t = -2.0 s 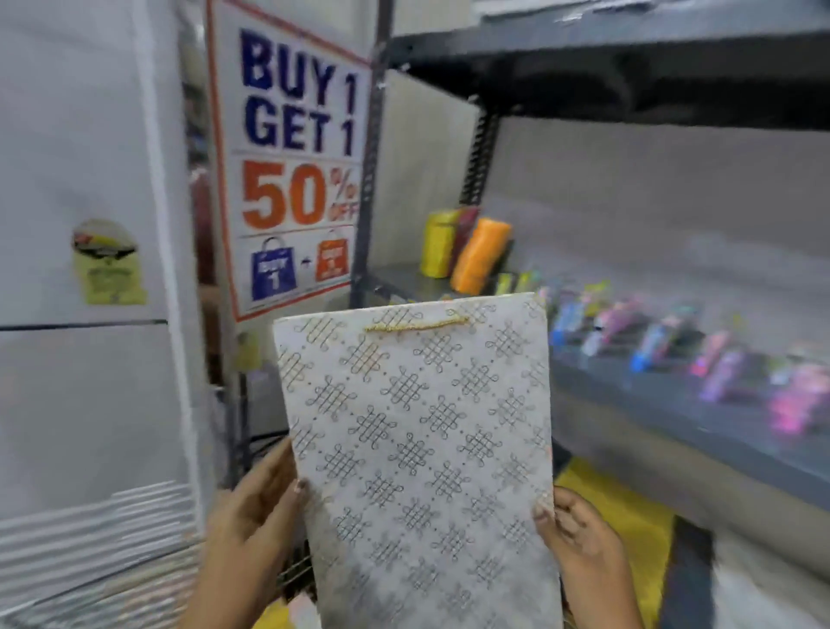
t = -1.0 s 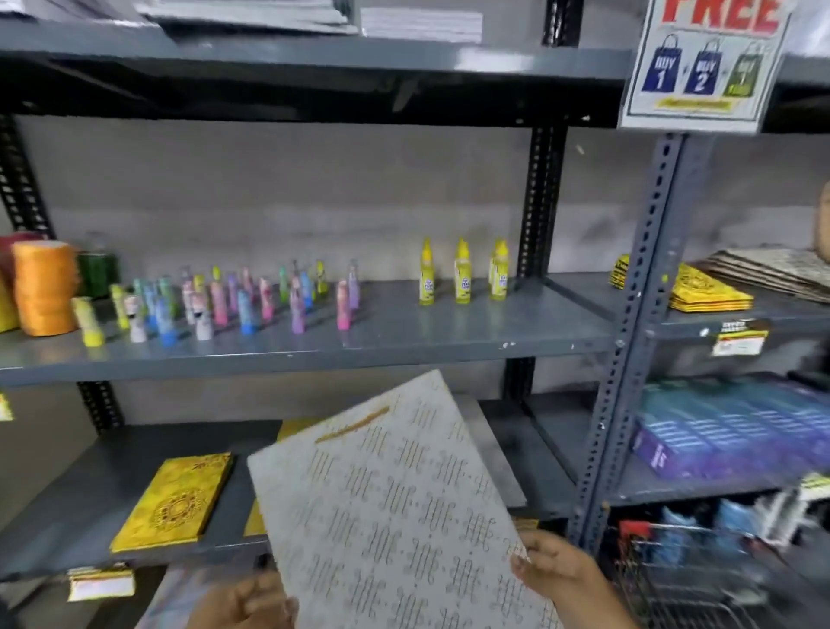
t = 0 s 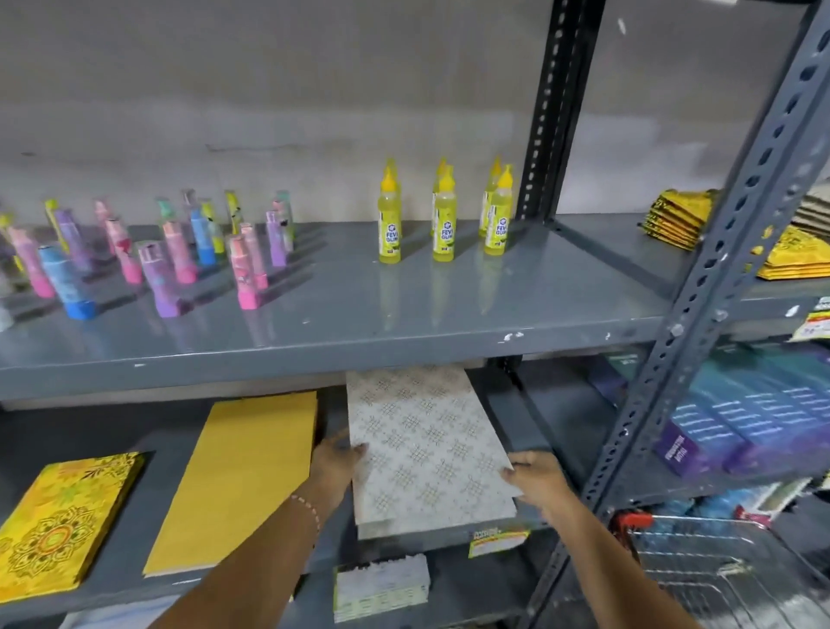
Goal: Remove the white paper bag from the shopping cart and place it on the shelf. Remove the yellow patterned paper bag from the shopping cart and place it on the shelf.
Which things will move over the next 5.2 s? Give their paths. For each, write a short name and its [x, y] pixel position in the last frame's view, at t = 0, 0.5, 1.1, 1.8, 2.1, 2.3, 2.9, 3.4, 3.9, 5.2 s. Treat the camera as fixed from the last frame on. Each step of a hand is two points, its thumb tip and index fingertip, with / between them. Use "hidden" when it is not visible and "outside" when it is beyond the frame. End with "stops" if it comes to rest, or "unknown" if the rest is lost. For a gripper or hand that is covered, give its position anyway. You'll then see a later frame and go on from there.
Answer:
white paper bag with gold knot pattern: [423, 441] [420, 449] [426, 444] [425, 444] [426, 442] [424, 442] hidden hidden hidden [375, 426]
left hand: [365, 453]/[353, 442] [363, 485]/[371, 468] [393, 545]/[364, 507] [390, 550]/[366, 517] [387, 547]/[363, 516] [378, 557]/[362, 534] outside outside outside outside
right hand: [501, 476]/[502, 468] [499, 486]/[492, 483] [501, 533]/[496, 488] [496, 530]/[494, 492] [499, 528]/[493, 495] [505, 521]/[494, 489] outside outside outside [18, 612]/[39, 583]

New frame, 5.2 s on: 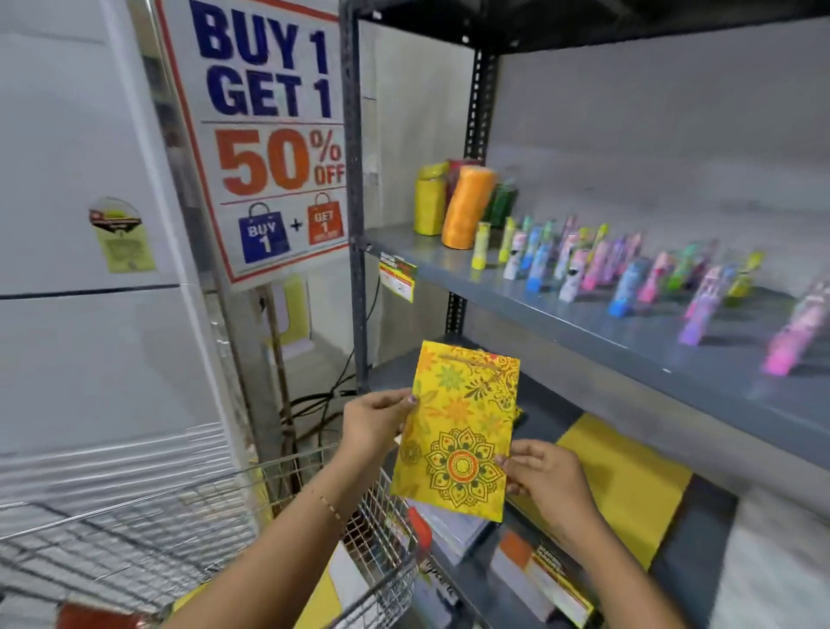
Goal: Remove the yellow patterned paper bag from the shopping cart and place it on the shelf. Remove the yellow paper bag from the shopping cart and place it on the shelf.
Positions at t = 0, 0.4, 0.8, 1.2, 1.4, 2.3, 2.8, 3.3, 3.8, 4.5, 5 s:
yellow floral mandala paper bag: [458, 429] [476, 401] [481, 420] [477, 426] stops
plain yellow paper bag: [315, 600] [315, 600] [315, 600] [315, 600] [315, 600] [315, 600] [315, 600] [315, 600] outside [269, 562] [410, 489]
left hand: [412, 408]/[417, 404] [435, 403]/[441, 402] [449, 400]/[452, 401] [446, 401]/[443, 406] [451, 406]/[441, 408] [421, 425]/[424, 419] [313, 464]/[324, 474] outside outside [206, 604]/[223, 589] [304, 457]/[325, 464]
right hand: [499, 464]/[505, 456] [500, 429]/[505, 422] [492, 439]/[500, 444] [484, 443]/[484, 444] [464, 440]/[475, 442] [468, 458]/[470, 461] [434, 468]/[439, 449] [312, 560]/[311, 559] [266, 571]/[264, 553] [268, 481]/[264, 474] [476, 491]/[474, 473]

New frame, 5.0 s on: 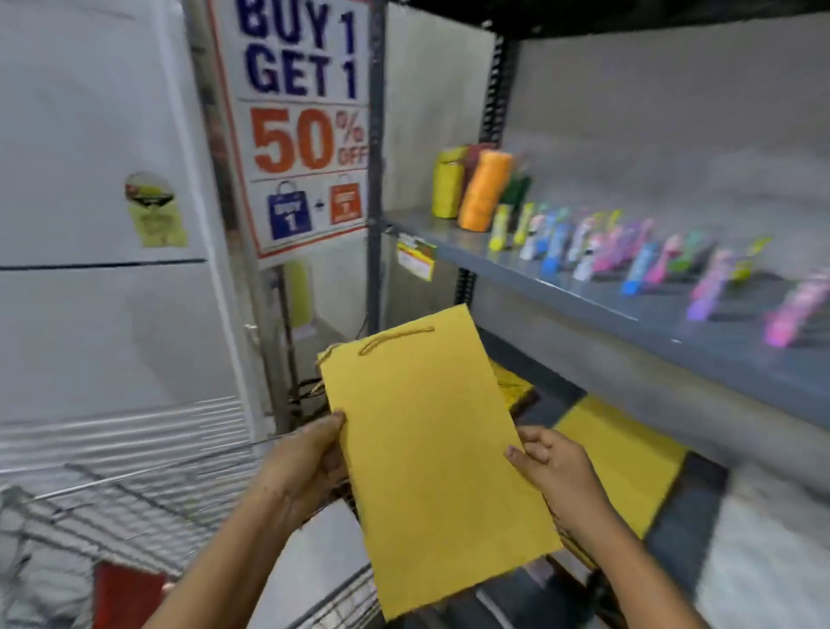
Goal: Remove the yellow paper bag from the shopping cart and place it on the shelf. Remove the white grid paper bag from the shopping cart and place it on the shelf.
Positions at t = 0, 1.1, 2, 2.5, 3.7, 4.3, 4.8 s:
plain yellow paper bag: [434, 457] [605, 459] [610, 470] [610, 470] hidden hidden hidden
white fine-grid paper bag: [315, 564] [315, 564] [315, 564] [315, 564] [315, 564] [306, 605] [295, 564]
left hand: [343, 419]/[362, 427] [547, 429]/[541, 430] [539, 486]/[538, 463] [534, 467]/[537, 454] unknown
right hand: [506, 453]/[504, 437] [643, 520]/[658, 501] [614, 552]/[678, 522] [615, 554]/[674, 522] [314, 509]/[309, 500] [303, 544]/[296, 528] [297, 498]/[276, 500]

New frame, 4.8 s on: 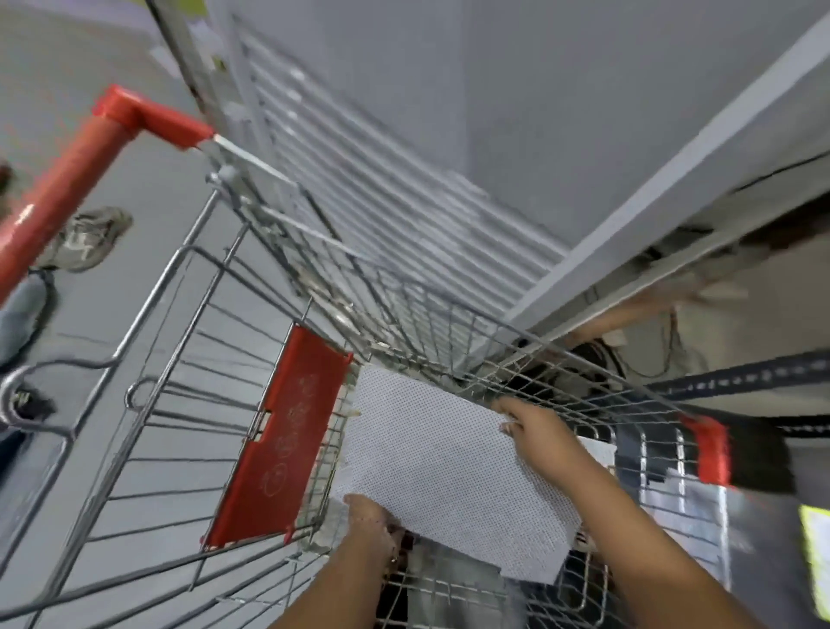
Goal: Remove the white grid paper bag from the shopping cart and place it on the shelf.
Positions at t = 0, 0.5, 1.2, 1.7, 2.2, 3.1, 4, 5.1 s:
white fine-grid paper bag: [456, 469] outside hidden hidden hidden outside outside outside
left hand: [367, 491]/[393, 509] [558, 534]/[591, 520] unknown

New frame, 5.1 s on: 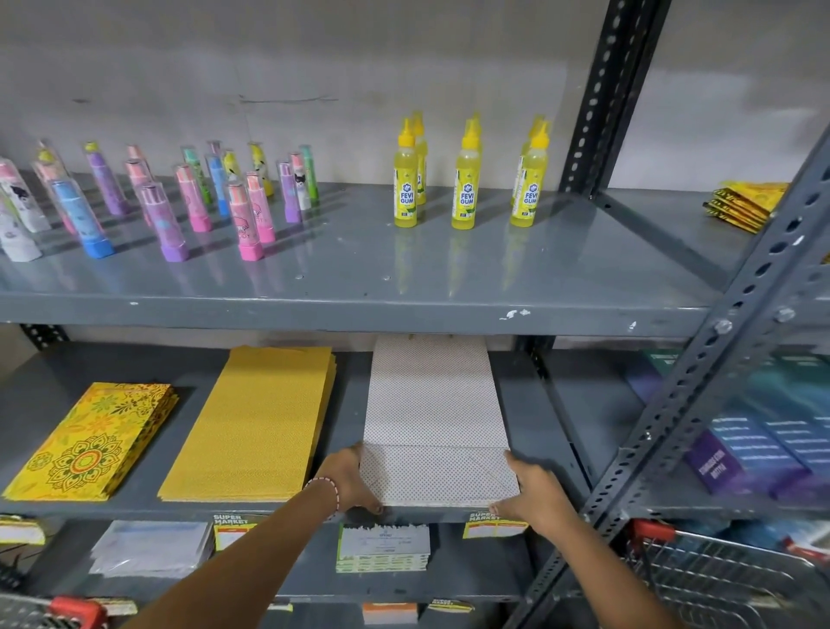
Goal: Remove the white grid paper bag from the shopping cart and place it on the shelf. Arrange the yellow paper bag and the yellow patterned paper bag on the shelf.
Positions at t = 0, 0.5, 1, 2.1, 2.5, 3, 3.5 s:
yellow floral mandala paper bag: [91, 438] [91, 438] [91, 438] [91, 438] [101, 440] [111, 441] [103, 441]
left hand: [389, 515]/[373, 462] [388, 510]/[363, 445] [197, 489]/[193, 453] [181, 519]/[194, 475] [19, 517]/[13, 447] [22, 508]/[48, 467] [5, 511]/[24, 454]
right hand: [495, 517]/[499, 460] [494, 517]/[503, 456] [292, 507]/[318, 454] [284, 509]/[281, 466] [118, 508]/[154, 454] [87, 499]/[120, 454] [71, 507]/[104, 454]

